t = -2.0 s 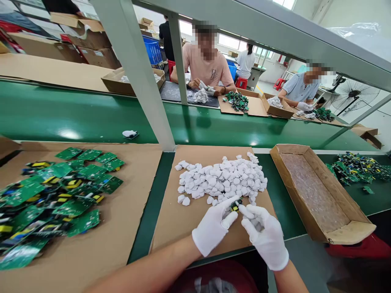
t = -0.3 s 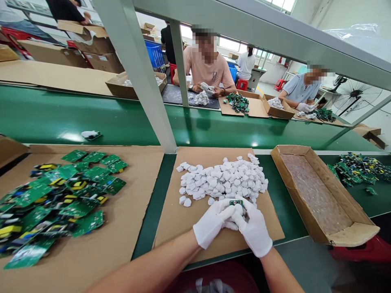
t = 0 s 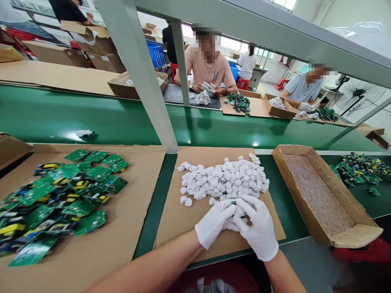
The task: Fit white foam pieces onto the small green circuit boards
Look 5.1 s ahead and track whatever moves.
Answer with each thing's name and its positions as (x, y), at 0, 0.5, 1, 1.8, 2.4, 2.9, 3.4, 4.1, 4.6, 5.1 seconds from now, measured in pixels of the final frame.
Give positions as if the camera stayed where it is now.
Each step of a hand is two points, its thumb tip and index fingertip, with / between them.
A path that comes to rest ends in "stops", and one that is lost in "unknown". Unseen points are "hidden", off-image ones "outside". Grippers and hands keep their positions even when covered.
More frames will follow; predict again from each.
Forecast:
small green circuit board: (235, 203) (232, 202) (239, 208) (242, 207) (241, 206) (236, 205) (246, 207) (249, 178) (205, 137) (160, 138)
white foam piece: hidden hidden hidden (238, 211) hidden hidden hidden (230, 180) (202, 162) (158, 135)
left hand: (239, 206)/(246, 207) (244, 210)/(244, 211) (242, 208)/(243, 214) (238, 203)/(243, 208) (245, 214)/(249, 204) (242, 207)/(245, 208) (245, 211)/(250, 209) (228, 182)/(226, 168) (207, 137)/(204, 134) (153, 175)/(160, 166)
right hand: (238, 215)/(239, 199) (233, 219)/(235, 201) (235, 213)/(236, 197) (236, 212)/(236, 193) (242, 207)/(239, 194) (239, 206)/(235, 196) (242, 209)/(237, 196) (253, 207)/(255, 203) (252, 207)/(253, 207) (244, 231)/(244, 217)

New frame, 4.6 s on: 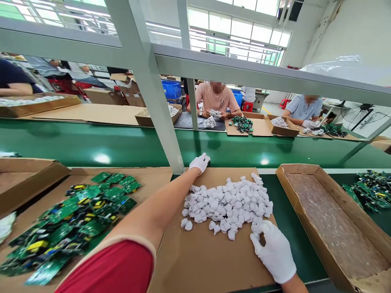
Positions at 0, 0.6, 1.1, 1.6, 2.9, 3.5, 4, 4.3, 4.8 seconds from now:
small green circuit board: (206, 160) (164, 166) stops
white foam piece: (198, 186) (163, 164) stops
pile of green circuit boards: (82, 218) (82, 218) (73, 215) (73, 217) (87, 218) stops
left hand: (211, 158)/(209, 155) (159, 196)/(166, 187) (133, 203)/(132, 202) (140, 211)/(142, 205) (241, 238)/(245, 224) (243, 242)/(245, 227) (239, 232)/(246, 226) (246, 243)/(244, 238) (244, 236)/(247, 240)
right hand: (256, 233)/(256, 234) (248, 265)/(248, 246) unknown

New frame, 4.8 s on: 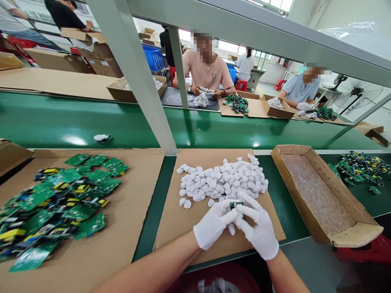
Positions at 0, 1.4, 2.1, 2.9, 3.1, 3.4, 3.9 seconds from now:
left hand: (244, 211)/(247, 214) (245, 213)/(246, 200) (246, 215)/(249, 209) (238, 205)/(243, 212) (246, 212)/(251, 217) (245, 221)/(250, 207) (247, 222)/(251, 209)
right hand: (238, 218)/(236, 207) (240, 209)/(239, 195) (241, 207)/(233, 198) (234, 217)/(230, 200) (240, 209)/(232, 200) (244, 208)/(235, 199) (241, 207)/(234, 208)

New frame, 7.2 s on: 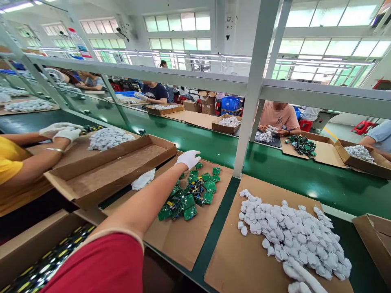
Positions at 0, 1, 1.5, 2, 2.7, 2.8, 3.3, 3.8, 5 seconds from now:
small green circuit board: hidden hidden hidden hidden (295, 247) (305, 268) (297, 274) (297, 276) (296, 279)
pile of green circuit boards: (189, 192) (193, 193) (198, 198) (195, 194) (207, 198) stops
left hand: (202, 160)/(201, 157) (182, 178)/(183, 174) (214, 177)/(217, 175) (228, 192)/(231, 183) (291, 232)/(308, 260) (303, 253)/(317, 273) (304, 273)/(310, 276) (305, 277)/(310, 280) (306, 287)/(305, 287)

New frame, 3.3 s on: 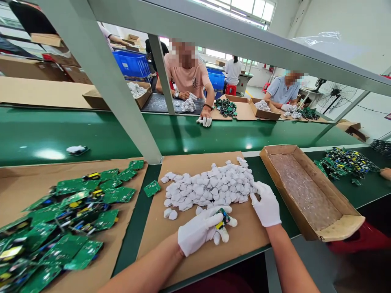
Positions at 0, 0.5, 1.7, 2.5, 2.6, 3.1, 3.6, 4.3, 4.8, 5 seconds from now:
small green circuit board: (222, 218) (221, 220) (223, 221) (227, 217) (227, 217) (227, 217) (223, 213) (230, 217) (225, 216) (225, 216)
white foam piece: hidden hidden hidden hidden hidden (234, 219) (230, 217) (227, 219) stops
left hand: (225, 215)/(232, 211) (226, 217)/(232, 214) (228, 223)/(232, 219) (229, 224)/(232, 213) (228, 223)/(232, 212) (232, 226)/(235, 209) (229, 217)/(235, 210) (225, 214)/(235, 218) (227, 214)/(229, 224) (226, 212)/(230, 217)
right hand: (253, 193)/(253, 183) (250, 200)/(253, 199) (246, 242)/(254, 211) (265, 216)/(260, 204) (262, 216)/(260, 204) (237, 222)/(237, 217) (233, 219)/(229, 211) (222, 220)/(224, 202) (223, 227)/(225, 202) (223, 223)/(219, 207)

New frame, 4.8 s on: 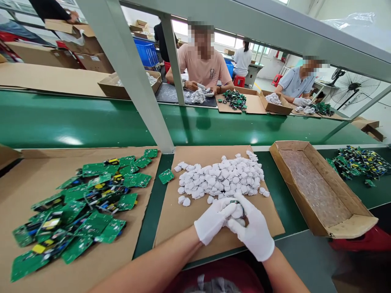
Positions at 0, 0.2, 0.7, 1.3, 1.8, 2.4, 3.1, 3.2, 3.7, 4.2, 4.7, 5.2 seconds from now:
small green circuit board: (238, 207) (238, 207) (238, 207) (239, 209) (236, 207) (241, 206) (240, 206) (237, 203) (241, 207) (235, 181) (198, 139) (184, 142)
white foam piece: (237, 211) (237, 211) (236, 211) hidden hidden hidden (239, 210) (236, 208) (243, 211) (235, 185) (202, 156) (184, 140)
left hand: (240, 205)/(241, 214) (239, 204)/(242, 208) (245, 213)/(249, 211) (242, 209)/(248, 202) (238, 211)/(240, 207) (244, 210)/(249, 207) (240, 205)/(245, 208) (243, 209)/(247, 213) (242, 209)/(246, 210) (236, 181)/(237, 177) (204, 137)/(202, 134) (170, 181)/(174, 170)
right hand: (235, 217)/(237, 193) (234, 213)/(230, 199) (236, 212)/(238, 191) (241, 204)/(239, 190) (238, 207)/(234, 193) (240, 205)/(232, 197) (242, 204)/(231, 195) (241, 204)/(232, 196) (233, 214)/(234, 193) (262, 195)/(262, 185) (263, 191)/(263, 183) (259, 206)/(261, 197)

